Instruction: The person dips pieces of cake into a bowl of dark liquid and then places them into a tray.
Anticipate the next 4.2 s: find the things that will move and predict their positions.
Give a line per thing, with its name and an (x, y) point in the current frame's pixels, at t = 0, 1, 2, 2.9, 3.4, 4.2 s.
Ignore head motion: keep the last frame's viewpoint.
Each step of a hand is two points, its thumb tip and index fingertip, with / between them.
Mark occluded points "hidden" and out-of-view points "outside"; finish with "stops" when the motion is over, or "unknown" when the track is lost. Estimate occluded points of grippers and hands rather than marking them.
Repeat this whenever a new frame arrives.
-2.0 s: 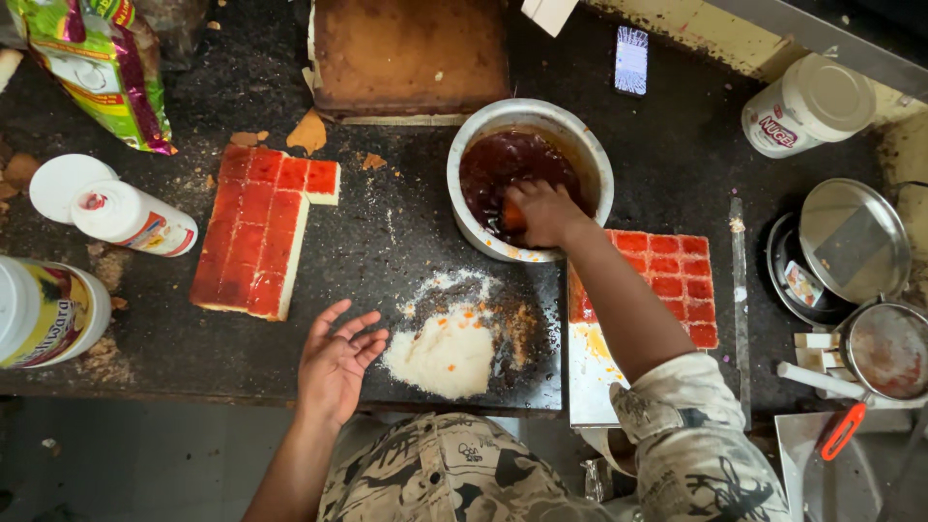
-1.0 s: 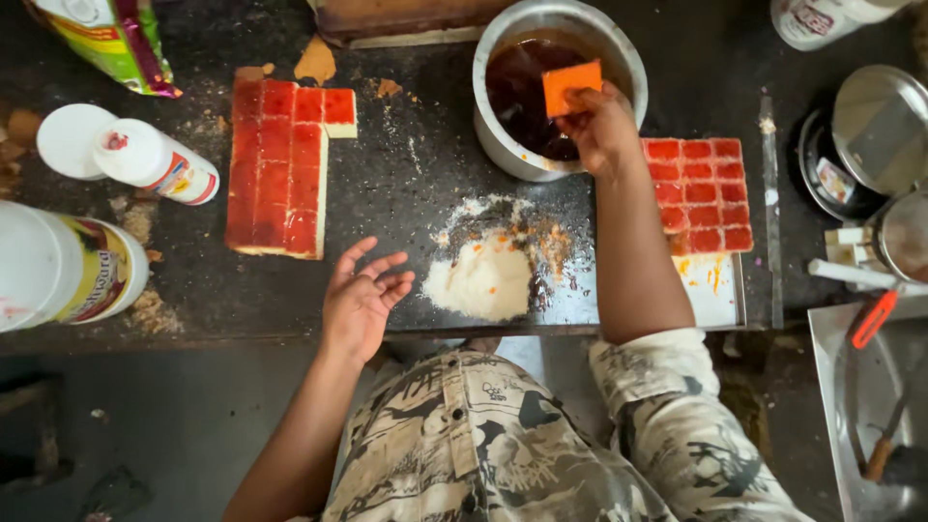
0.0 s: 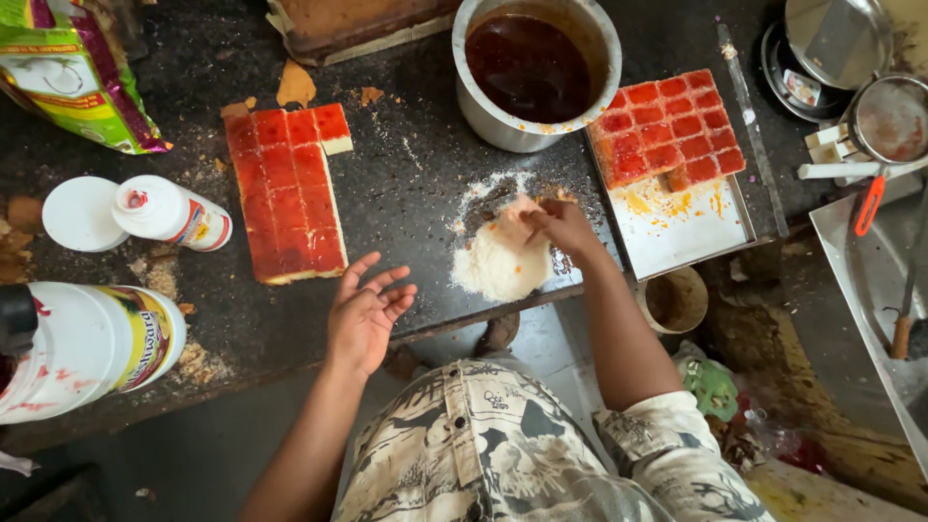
red-topped cake piece: (518, 222) (638, 210) (667, 175) stops
red-topped cake piece: (332, 126) (332, 126) (332, 126) (362, 135) (528, 99) (528, 93)
left hand: (378, 293)/(375, 256) (438, 268)/(432, 231) (404, 270)/(394, 237) (290, 328)/(291, 294) (401, 280)/(384, 241) (411, 275)/(392, 242)
right hand: (521, 215)/(527, 210) (623, 221)/(634, 193) (599, 215)/(642, 193) (386, 136)/(407, 81) (530, 105)/(534, 45) (514, 103)/(519, 41)

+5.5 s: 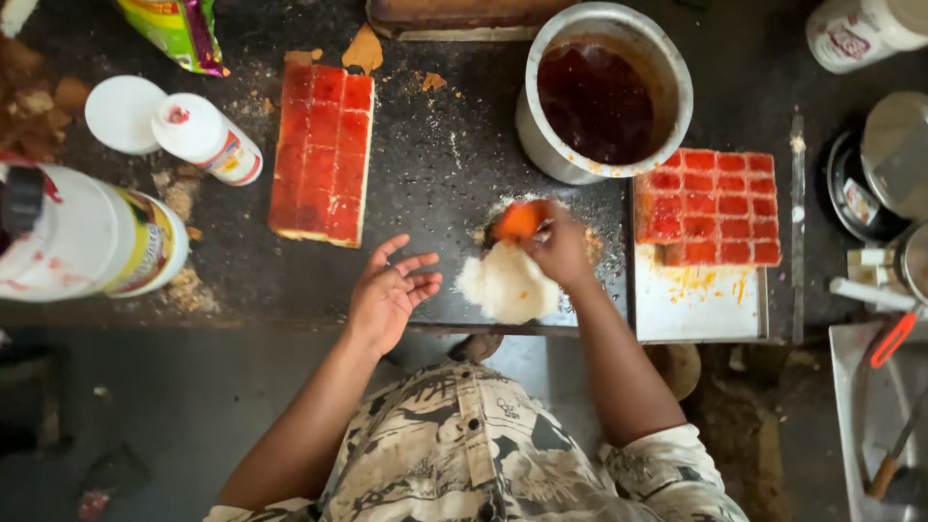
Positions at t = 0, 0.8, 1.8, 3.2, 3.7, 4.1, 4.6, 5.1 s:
red-topped cake piece: (519, 220) (510, 245) (643, 287) (651, 264) stops
red-topped cake piece: (344, 222) (344, 222) (344, 222) (348, 232) (599, 140) (594, 131) (610, 137) (604, 146)
left hand: (405, 280)/(405, 237) (368, 264)/(377, 227) (453, 266)/(461, 230) (294, 266)/(286, 233) (398, 246)/(401, 213) (428, 257)/(421, 221) stops
right hand: (523, 236)/(533, 204) (513, 245)/(530, 225) (636, 288)/(674, 293) (367, 267)/(394, 197) (600, 143)/(623, 87) (582, 159)/(592, 86) (597, 141)/(617, 85) (608, 145)/(607, 117)

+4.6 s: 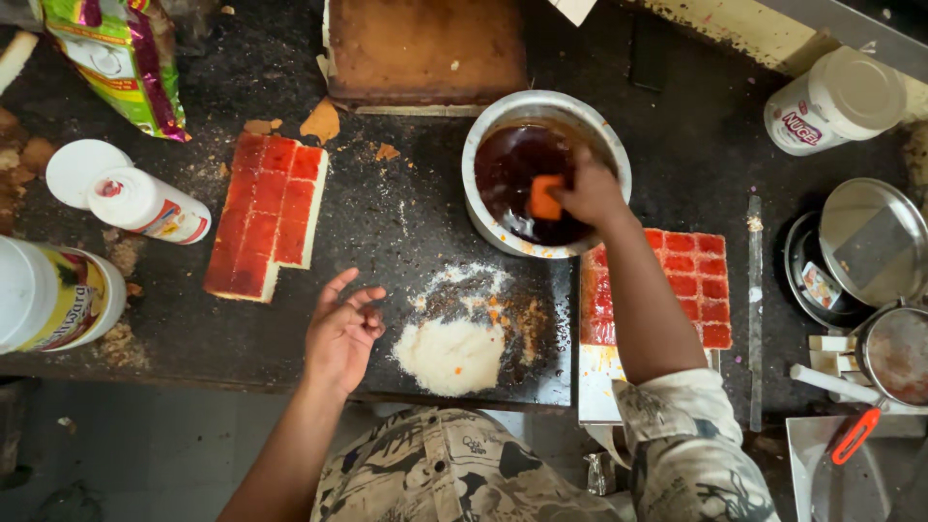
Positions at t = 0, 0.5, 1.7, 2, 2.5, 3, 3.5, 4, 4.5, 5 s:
red-topped cake piece: (547, 197) (542, 206) (493, 323) (489, 314) (477, 322) (518, 333) (693, 360) (684, 356) stops
red-topped cake piece: (293, 244) (293, 244) (293, 244) (293, 244) (293, 244) (293, 244) (293, 244) (293, 244) (297, 243) (469, 203)
left hand: (358, 315)/(353, 272) (355, 318)/(354, 276) (294, 325)/(312, 285) (295, 322)/(313, 282) (302, 324)/(322, 284) (313, 327)/(336, 286) (448, 331)/(455, 294) (395, 324)/(387, 286) (212, 342)/(203, 307) (275, 324)/(270, 281)
right hand: (545, 198)/(566, 143) (554, 202)/(556, 173) (510, 323)/(525, 328) (484, 323)/(524, 312) (492, 315)/(509, 316) (539, 333)/(540, 317) (666, 360)/(712, 379) (547, 310)/(589, 294) (306, 266)/(318, 210) (481, 213)/(518, 181)

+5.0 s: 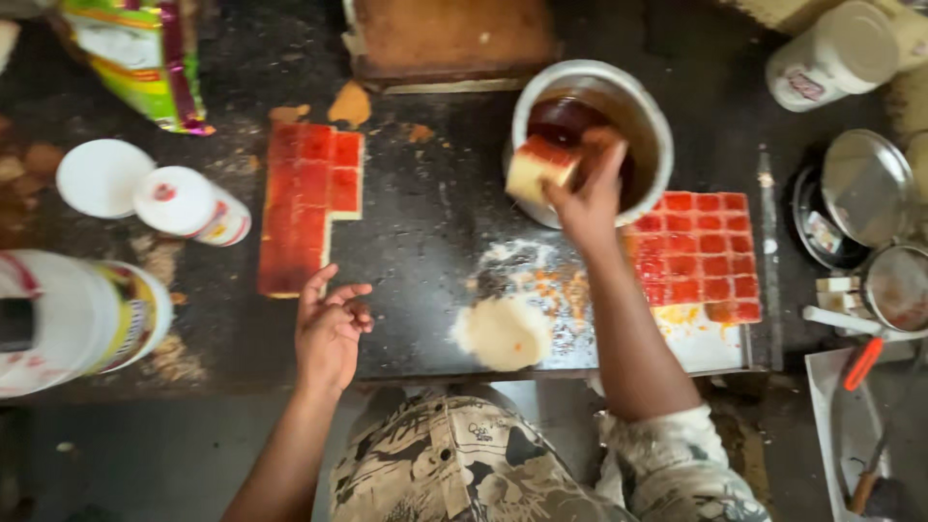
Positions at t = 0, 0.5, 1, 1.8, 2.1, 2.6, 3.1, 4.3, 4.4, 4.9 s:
red-topped cake piece: (539, 171) (570, 152) (568, 150) (600, 131) (606, 128) (639, 159) (544, 292) (515, 270) (515, 273) (635, 310)
left hand: (347, 312)/(334, 269) (418, 306)/(401, 268) (416, 310)/(395, 272) (408, 308)/(388, 269) (407, 311)/(386, 267) (408, 329)/(393, 283) (385, 316)/(389, 274) (370, 306)/(377, 265) (371, 306)/(378, 265) (426, 299)/(433, 257)
right hand: (546, 182)/(587, 145) (572, 173)/(579, 118) (569, 172)/(579, 115) (607, 130)/(607, 108) (613, 129)/(597, 115) (640, 178)/(643, 152) (545, 300)/(557, 295) (520, 271)/(538, 260) (513, 271)/(543, 244) (630, 316)/(651, 307)

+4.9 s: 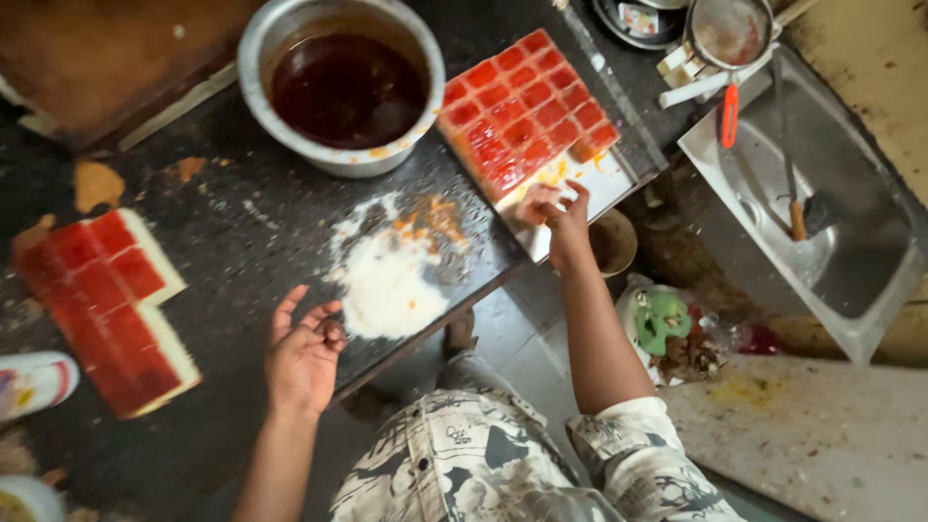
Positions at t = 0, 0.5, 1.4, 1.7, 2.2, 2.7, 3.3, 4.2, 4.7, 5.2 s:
red-topped cake piece: (538, 204) (579, 159) stops
red-topped cake piece: (144, 273) (144, 273) (155, 275) (172, 267) (366, 83) (388, 83) (378, 97) (386, 4) (373, 33) (376, 244)
left hand: (315, 333)/(300, 287) (391, 281)/(372, 242) (228, 441)/(200, 395) (196, 480)/(166, 445) (263, 370)/(235, 334) (291, 357)/(258, 327) (291, 356)/(262, 326) (290, 353)/(258, 324) (290, 362)/(255, 331) (249, 384)/(229, 343)
right hand: (540, 210)/(557, 188) (567, 184)/(597, 166) (208, 293)/(174, 221) (219, 274)/(200, 203) (383, 86)/(369, 16) (400, 74)/(390, 8) (399, 111)/(352, 57) (406, 15)/outside (380, 16)/(377, 11) (387, 245)/(387, 216)

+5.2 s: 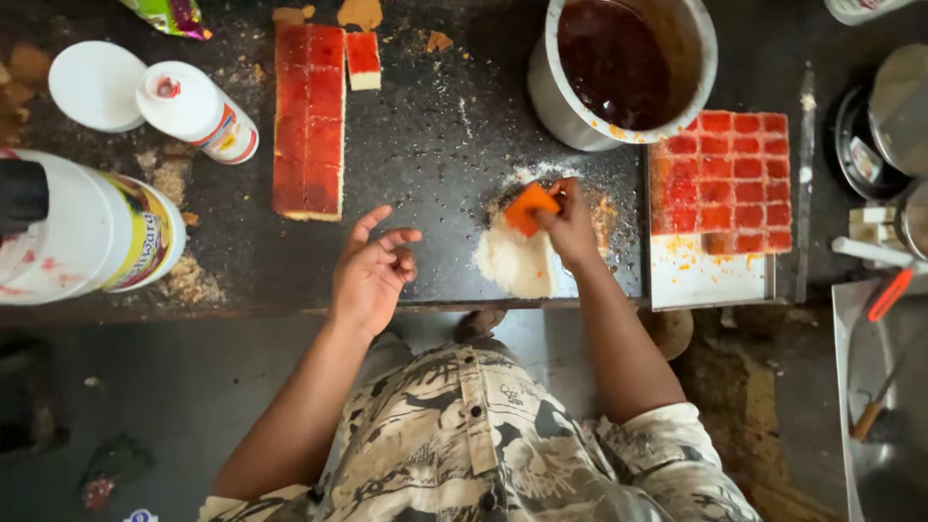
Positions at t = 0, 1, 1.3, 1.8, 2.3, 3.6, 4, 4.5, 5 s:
red-topped cake piece: (531, 209) (506, 212) (555, 238) (696, 264) (692, 237) hidden hidden hidden hidden
red-topped cake piece: (364, 58) (364, 58) (364, 58) (364, 58) (364, 58) (598, 95) (600, 88) (609, 97) (610, 117)
left hand: (387, 252)/(385, 209) (393, 245)/(393, 202) (428, 231)/(436, 190) (572, 244)/(579, 209) (465, 237)/(458, 197) (407, 246)/(401, 203) (422, 269)/(406, 224) (427, 259)/(410, 220) (435, 255)/(418, 215)
right hand: (531, 215)/(543, 192) (500, 221)/(523, 173) (555, 246)/(569, 214) (668, 274)/(716, 280) (597, 243)/(622, 227) (599, 93)/(617, 43) (601, 94)/(624, 28) (599, 105)/(619, 36) (606, 127)/(602, 72)

